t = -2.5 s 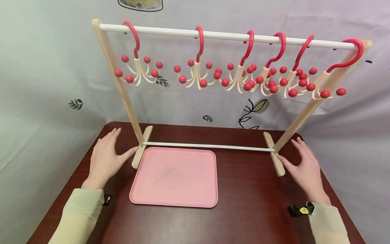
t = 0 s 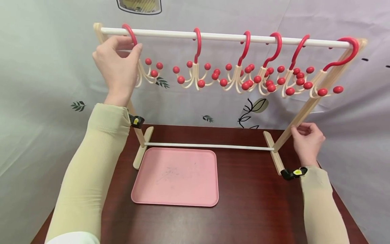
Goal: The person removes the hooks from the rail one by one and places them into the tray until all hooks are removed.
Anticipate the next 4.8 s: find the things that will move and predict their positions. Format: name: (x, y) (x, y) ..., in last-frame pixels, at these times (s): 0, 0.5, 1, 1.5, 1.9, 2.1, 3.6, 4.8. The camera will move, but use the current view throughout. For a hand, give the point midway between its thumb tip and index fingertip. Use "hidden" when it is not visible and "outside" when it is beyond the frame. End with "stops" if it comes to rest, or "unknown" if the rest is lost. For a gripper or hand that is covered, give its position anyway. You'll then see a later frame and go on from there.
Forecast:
red and cream multi-prong hook: (137, 62) (135, 48) (130, 63) (144, 113) (155, 134) (158, 138) (200, 160) (201, 159)
left hand: (132, 35) (126, 21) (118, 35) (132, 96) (145, 122) (148, 128) (194, 151) (194, 149)

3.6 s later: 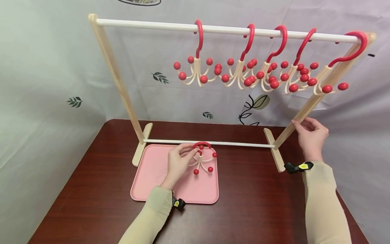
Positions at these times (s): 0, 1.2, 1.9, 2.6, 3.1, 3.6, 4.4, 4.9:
red and cream multi-prong hook: (197, 62) (197, 62) (197, 62) (197, 62) (196, 62) (199, 62) (195, 53) (183, 61)
left hand: (194, 148) (194, 146) (178, 113) (189, 56) (198, 37) (197, 37) (187, 30) (170, 38)

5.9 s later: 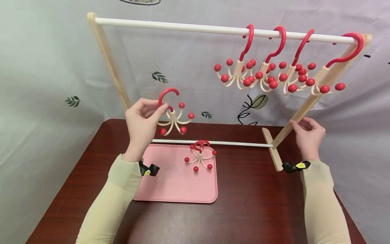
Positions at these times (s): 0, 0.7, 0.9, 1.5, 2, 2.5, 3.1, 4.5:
red and cream multi-prong hook: (173, 115) (171, 142) (172, 150) (175, 157) (178, 157) stops
left hand: (160, 104) (160, 132) (162, 142) (166, 149) (169, 148) (170, 147) (165, 136) (198, 77)

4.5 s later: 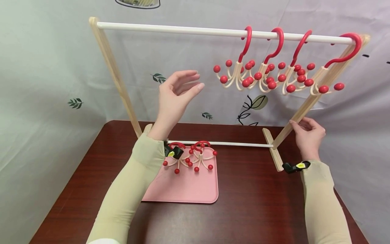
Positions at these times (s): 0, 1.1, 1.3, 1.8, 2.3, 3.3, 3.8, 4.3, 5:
red and cream multi-prong hook: (238, 66) (238, 67) (238, 67) (236, 66) (231, 59) (194, 75) (183, 99) (173, 116) (158, 133)
left hand: (197, 78) (245, 45) (246, 44) (243, 43) (232, 37) (185, 56) (172, 84) (161, 103) (146, 124)

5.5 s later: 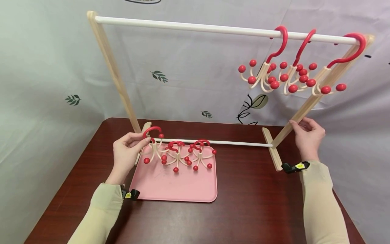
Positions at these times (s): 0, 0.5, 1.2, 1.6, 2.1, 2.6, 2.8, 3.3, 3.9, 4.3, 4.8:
red and cream multi-prong hook: (154, 146) (156, 154) (155, 154) (152, 150) stops
left hand: (142, 138) (145, 145) (144, 146) (141, 139) (138, 121) (153, 109) (164, 109) (180, 105) (200, 99) (219, 85) (250, 62)

